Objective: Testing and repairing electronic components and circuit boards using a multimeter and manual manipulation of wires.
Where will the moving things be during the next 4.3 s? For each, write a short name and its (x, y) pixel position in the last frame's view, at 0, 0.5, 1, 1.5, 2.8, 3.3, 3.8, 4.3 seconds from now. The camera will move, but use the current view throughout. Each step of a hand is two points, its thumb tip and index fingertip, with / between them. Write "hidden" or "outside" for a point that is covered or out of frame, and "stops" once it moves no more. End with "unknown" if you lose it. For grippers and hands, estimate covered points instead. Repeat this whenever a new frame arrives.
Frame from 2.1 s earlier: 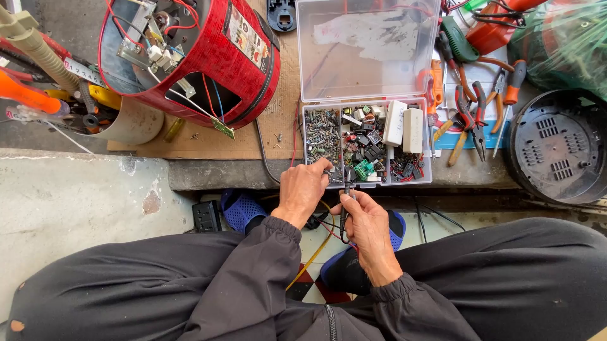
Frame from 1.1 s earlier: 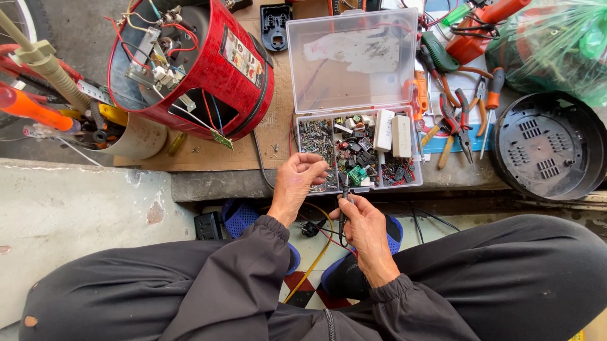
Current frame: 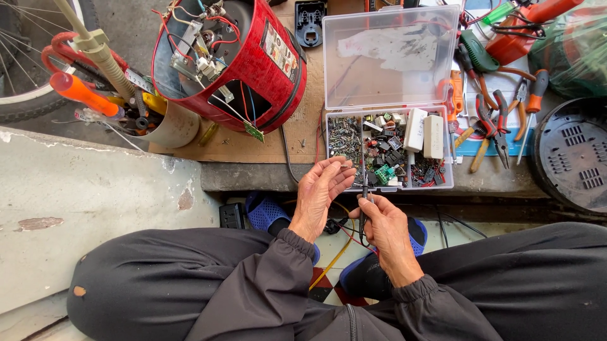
left hand: (337, 162)/(342, 159) (338, 163)/(344, 159) (337, 164)/(344, 160) (340, 166)/(344, 161) (347, 160)/(349, 148) (345, 166)/(341, 158) (344, 172)/(338, 161) (343, 169)/(336, 154)

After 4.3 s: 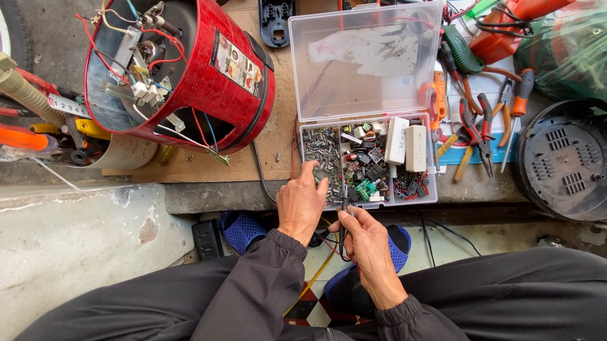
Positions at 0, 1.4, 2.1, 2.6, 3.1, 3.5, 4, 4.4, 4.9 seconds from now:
left hand: (323, 182)/(314, 164) (325, 180)/(320, 168) (326, 180)/(321, 167) (329, 175)/(327, 162) (326, 181)/(323, 181) (332, 185)/(326, 180) (331, 187)/(325, 176) (335, 185)/(332, 169) (335, 183)/(335, 171)

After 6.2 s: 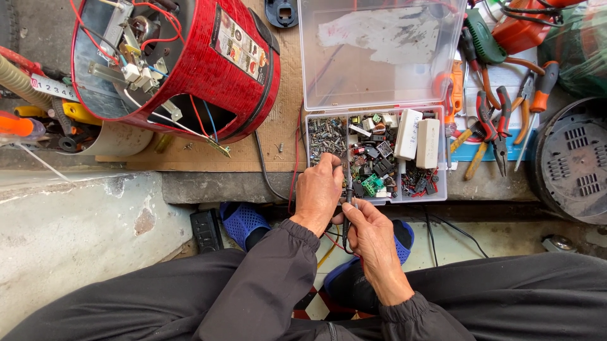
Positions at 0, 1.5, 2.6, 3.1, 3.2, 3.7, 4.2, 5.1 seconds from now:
black multimeter probe: (348, 200) (348, 201) (353, 204) (346, 218) (344, 219) stops
tiny electronic component: hidden hidden (336, 176) (335, 185) stops
left hand: (338, 172)/(335, 167) (339, 166)/(334, 164) (331, 179)/(330, 169) (326, 188)/(326, 179) stops
right hand: (349, 206)/(344, 203) (349, 208)/(343, 207) (353, 210)/(347, 202) (348, 220)/(340, 212) (344, 223)/(336, 216) (339, 226)/(331, 218) stops

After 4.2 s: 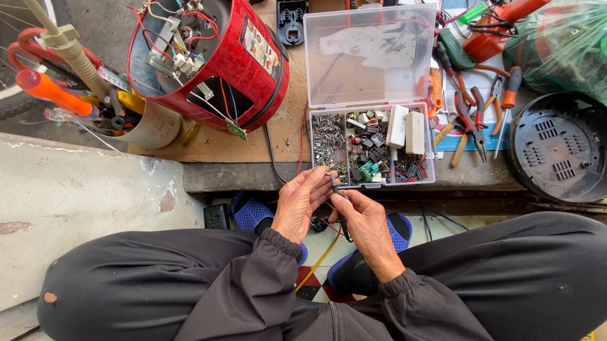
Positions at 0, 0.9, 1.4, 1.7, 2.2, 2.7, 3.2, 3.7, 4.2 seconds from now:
black multimeter probe: (337, 194) (337, 193) (337, 194) (337, 195) (338, 194) (338, 195) (338, 195) (352, 189) (353, 188)
left hand: (323, 168)/(325, 167) (322, 170)/(326, 168) (322, 170)/(326, 168) (322, 170)/(326, 168) (323, 170)/(330, 166) (323, 169)/(330, 164) (327, 169)/(328, 166) (337, 163)/(337, 159) (338, 161)/(344, 155)
right hand: (335, 199)/(328, 196) (334, 199)/(328, 196) (336, 199)/(329, 195) (336, 199)/(329, 195) (335, 198)/(329, 193) (333, 200)/(330, 191) (334, 199)/(329, 197) (348, 190)/(343, 191) (349, 189)/(344, 189)

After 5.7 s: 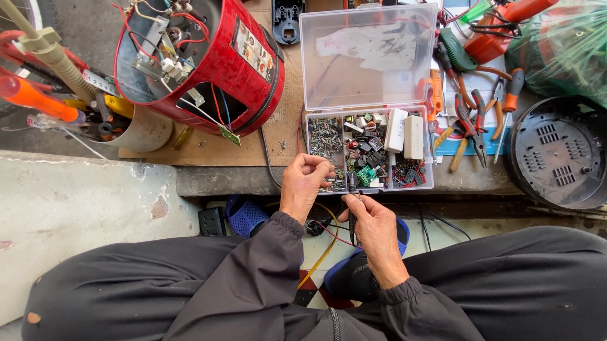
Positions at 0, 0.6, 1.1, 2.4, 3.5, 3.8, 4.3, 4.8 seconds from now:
black multimeter probe: (352, 196) (361, 202) (356, 206) (350, 209) (332, 210) (331, 210) (327, 217) (315, 194)
red multimeter probe: hidden (367, 206) (363, 212) hidden (340, 217) (340, 217) hidden hidden
tiny electronic component with wire leads: (332, 169) (342, 195) (339, 199) (329, 189) (325, 184) (326, 186) (327, 193) (335, 199)
left hand: (330, 167)/(326, 164) (338, 202)/(340, 189) (333, 202)/(334, 189) (317, 186)/(317, 182) (312, 186)/(318, 178) (324, 193)/(320, 180) (324, 195)/(315, 181) (330, 206)/(327, 188)
right hand: (350, 198)/(344, 196) (346, 196)/(347, 195) (339, 204)/(340, 207) (345, 205)/(337, 195) (325, 216)/(322, 231) (325, 216)/(321, 229) (338, 209)/(329, 221) (339, 205)/(335, 200)

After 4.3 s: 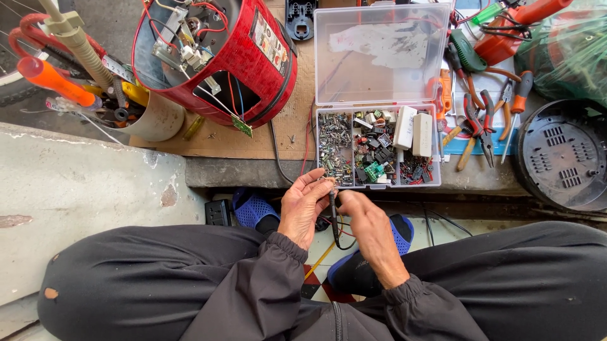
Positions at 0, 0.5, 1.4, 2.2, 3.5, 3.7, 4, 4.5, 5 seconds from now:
black multimeter probe: (333, 207) (321, 185) (323, 185) (325, 186) (322, 195) stops
tiny electronic component with wire leads: (334, 184) (341, 189) (342, 189) (344, 190) (337, 196) stops
left hand: (331, 185)/(322, 172) (337, 197)/(334, 179) (335, 200)/(335, 180) (336, 200)/(336, 182) (331, 205)/(327, 192) stops
right hand: (346, 198)/(335, 210) (346, 195)/(341, 190) (351, 193)/(345, 185) (353, 192)/(347, 185) (346, 203)/(340, 195) stops

